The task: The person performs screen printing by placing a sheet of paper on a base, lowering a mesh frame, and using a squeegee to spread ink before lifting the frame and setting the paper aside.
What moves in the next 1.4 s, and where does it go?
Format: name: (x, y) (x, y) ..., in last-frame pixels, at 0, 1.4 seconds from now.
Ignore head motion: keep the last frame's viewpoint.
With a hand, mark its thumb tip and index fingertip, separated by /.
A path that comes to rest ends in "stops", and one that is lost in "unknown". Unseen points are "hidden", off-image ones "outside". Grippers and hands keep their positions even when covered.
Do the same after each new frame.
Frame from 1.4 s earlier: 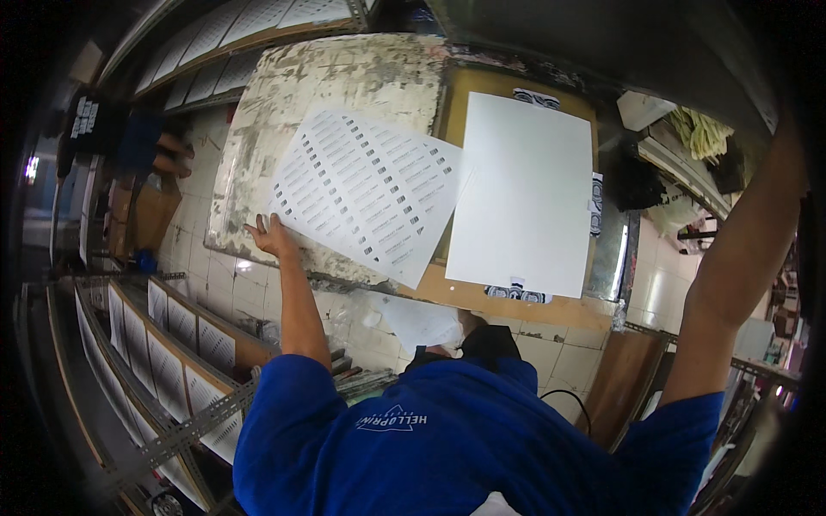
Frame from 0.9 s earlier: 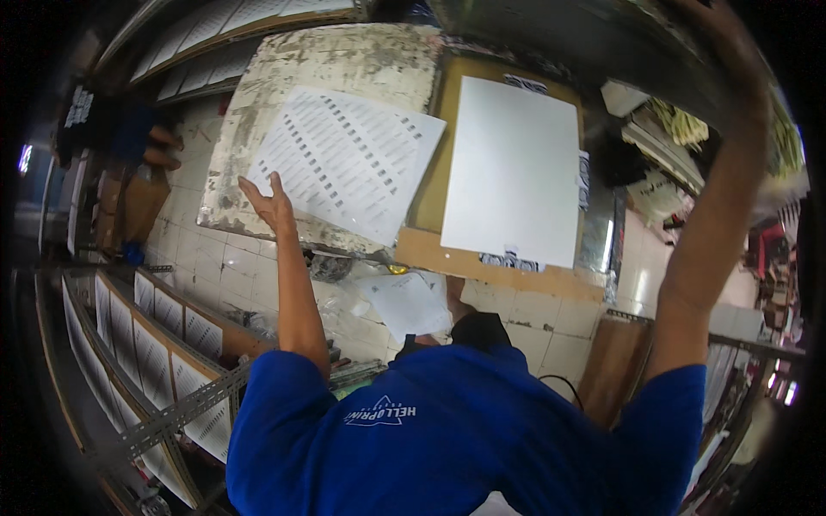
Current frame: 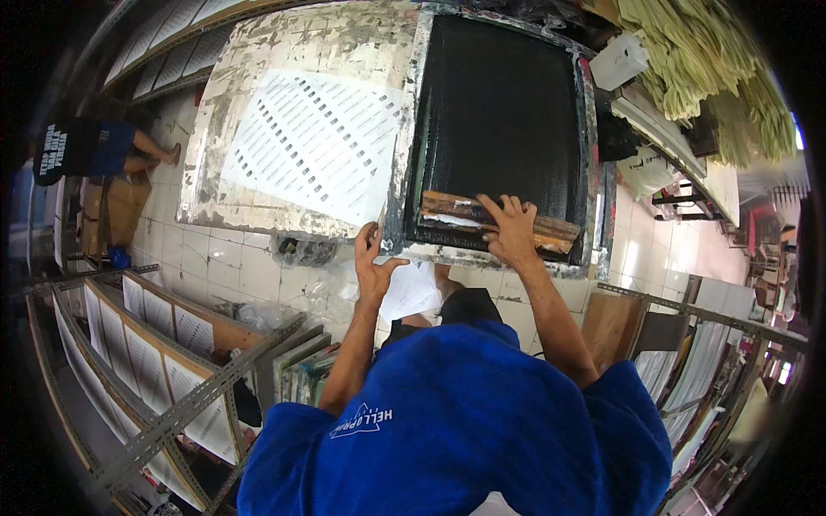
wooden squeegee: (498, 222) (515, 56)
left hand: (407, 262)/(385, 226) (403, 281)/(377, 239)
right hand: (492, 237)/(482, 198) (505, 56)/(494, 36)

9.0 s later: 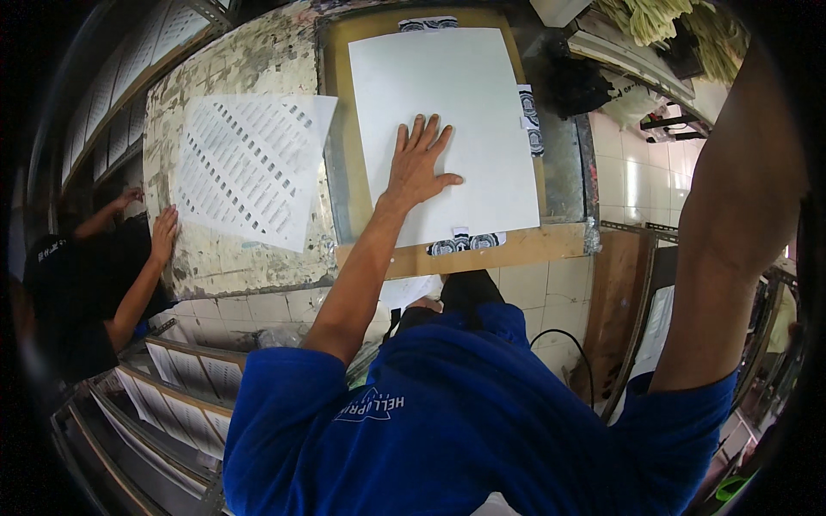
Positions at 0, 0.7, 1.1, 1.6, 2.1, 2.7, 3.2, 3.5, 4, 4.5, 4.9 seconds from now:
screen printing mesh frame: hidden (376, 80) (438, 137) (436, 124) (433, 135) (434, 131) (409, 156) (394, 109) (401, 66) (385, 55) (388, 47)
wooden squeegee: hidden hidden (444, 281) (435, 166) (415, 20) outside (390, 17) (390, 17) hidden hidden hidden
white paper sheet: (445, 133) (401, 269) (401, 269) (401, 269) (401, 269) (401, 269) (401, 269) (401, 269) (401, 269) (394, 256) (393, 243)
left hand: (460, 182)/(449, 127) (244, 257)/(190, 184) (380, 289)/(336, 256) (389, 288)/(344, 256) (385, 292)/(348, 269) (380, 302)/(339, 277) (334, 292)/(260, 257) (345, 224)/(316, 210) (401, 237)/(389, 232) (397, 229)/(381, 222) (400, 227)/(385, 217)

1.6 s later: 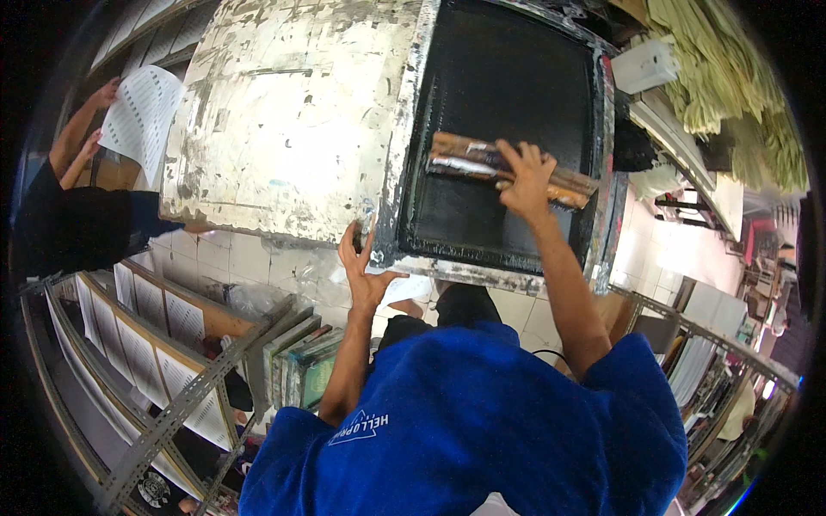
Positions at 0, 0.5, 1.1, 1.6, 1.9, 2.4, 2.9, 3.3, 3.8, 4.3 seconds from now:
screen printing mesh frame: (506, 135) (495, 145) (499, 142) (547, 148) (570, 107) (592, 81) (579, 66) (579, 61) (578, 67) (583, 75)
wooden squeegee: (511, 170) (519, 39) (549, 11) (595, 43) (595, 43) hidden hidden hidden hidden hidden
white paper sheet: (540, 235) (540, 235) (540, 235) (540, 235) (540, 235) (540, 235) (542, 221) (536, 211) (540, 224) (541, 240)
left hand: (407, 275)/(376, 229) (405, 277)/(375, 242) (400, 285)/(367, 247) (415, 249)/(339, 186) (408, 193)/(382, 170) (434, 229)/(424, 220) (436, 219)/(422, 207) (438, 219)/(427, 204) (446, 219)/(438, 217) (400, 206)/(401, 203)
right hand: (505, 185)/(499, 143) (514, 52)/(510, 16) (518, 15)/outside (613, 297)/(616, 233) (689, 243)/(727, 192) (713, 224)/(760, 172) (724, 214)/(772, 173) (720, 218)/(774, 173) (717, 229)/(779, 173) (716, 238)/(782, 171)

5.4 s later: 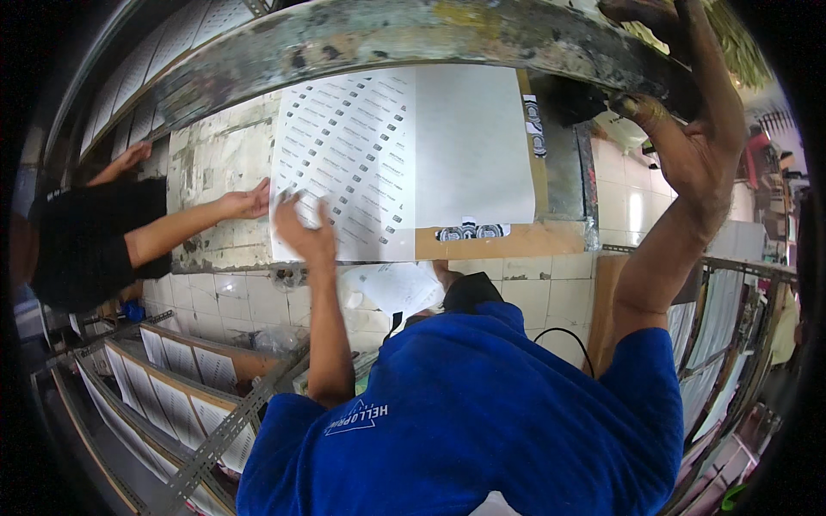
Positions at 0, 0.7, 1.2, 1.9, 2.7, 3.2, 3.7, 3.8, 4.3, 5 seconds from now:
screen printing mesh frame: (439, 32) (478, 7) (470, 8) (457, 47) (444, 58) (445, 59) (448, 90) (445, 111) (445, 132) (439, 132)
wooden squeegee: hidden hidden hidden hidden hidden hidden hidden hidden (429, 1) (437, 26)
white paper sheet: (346, 165) (333, 136) (333, 136) (333, 136) (333, 136) (333, 136) hidden hidden hidden hidden
white paper sheet: (467, 148) (470, 127) (466, 129) (464, 150) (462, 150) (461, 153) (463, 175) stops
left hand: (323, 200)/(300, 192) (467, 189)/(460, 151) (468, 195)/(462, 153) (463, 196)/(447, 146) (447, 213)/(429, 162) (447, 211)/(430, 163) (424, 197)/(378, 148) (331, 234)/(301, 180) (390, 287)/(346, 259) (390, 288)/(350, 262)

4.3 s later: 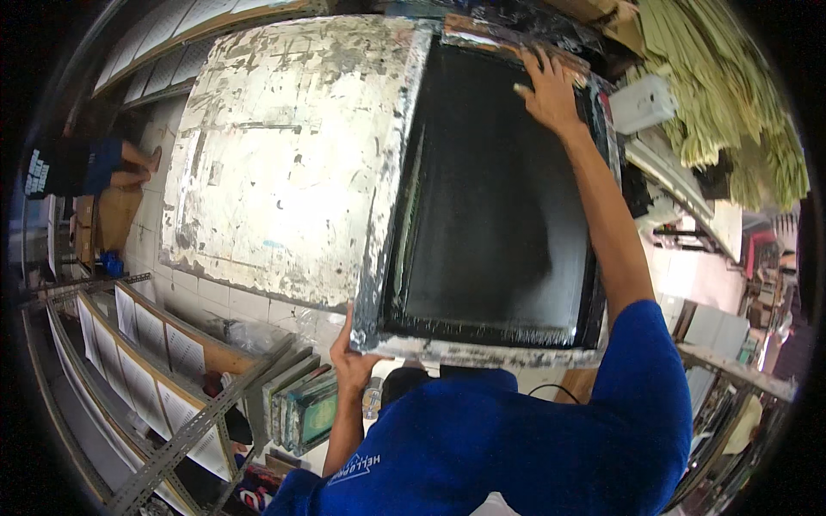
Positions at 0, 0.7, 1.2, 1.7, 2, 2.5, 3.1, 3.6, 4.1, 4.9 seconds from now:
screen printing mesh frame: (490, 200) (483, 198) (499, 198) (500, 196) (498, 191) (488, 200) (489, 198) (502, 216) (593, 227) (601, 173)
wooden squeegee: (516, 46) (512, 75) (501, 314) (488, 326) (486, 306) (507, 148) (545, 65) (564, 89) hidden hidden
left hand: (395, 350)/(353, 306) (395, 350)/(357, 309) (392, 335)/(360, 288) (397, 326)/(363, 283) (395, 324)/(368, 288) (394, 332)/(371, 297) (391, 337)/(367, 304) (391, 358)/(351, 310) (347, 240)/(332, 204) (418, 286)/(413, 281)
right hand: (520, 84)/(523, 46) (507, 78)/(500, 58) (501, 305)/(492, 279) (489, 314)/(480, 281) (485, 306)/(476, 269) (513, 161)/(506, 121) (503, 62)/(503, 27) (552, 298)/(546, 219) (701, 318)/(734, 279) (730, 319)/(774, 246)

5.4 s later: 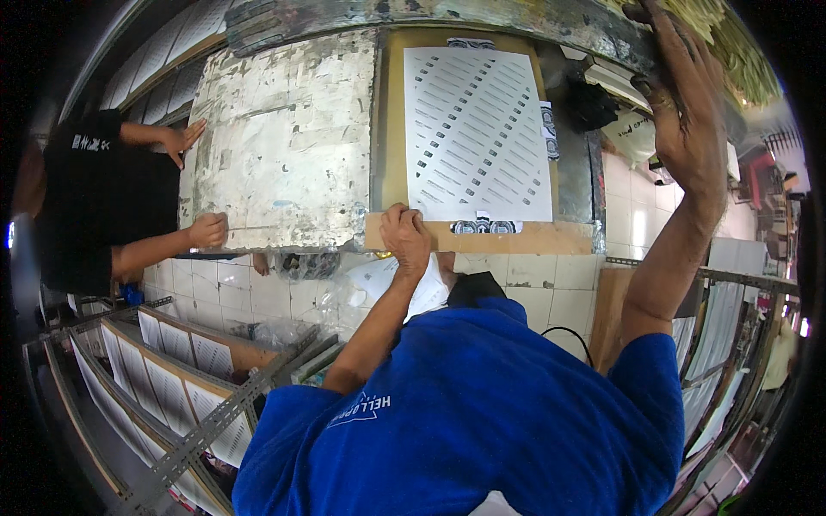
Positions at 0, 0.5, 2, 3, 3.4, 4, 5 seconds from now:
screen printing mesh frame: (471, 13) outside outside outside outside (502, 83) (469, 128)
white paper sheet: (476, 134) (476, 134) (464, 133) (342, 166) (267, 180) (267, 180) hidden
left hand: (419, 218)/(417, 214) (420, 218)/(412, 210) (391, 63)/(391, 62) (250, 185)/(234, 186) (298, 291)/(284, 287) (293, 270)/(278, 258) (359, 285)/(347, 273)
right hand: (662, 88)/(656, 13) (677, 78)/(664, 7) unknown

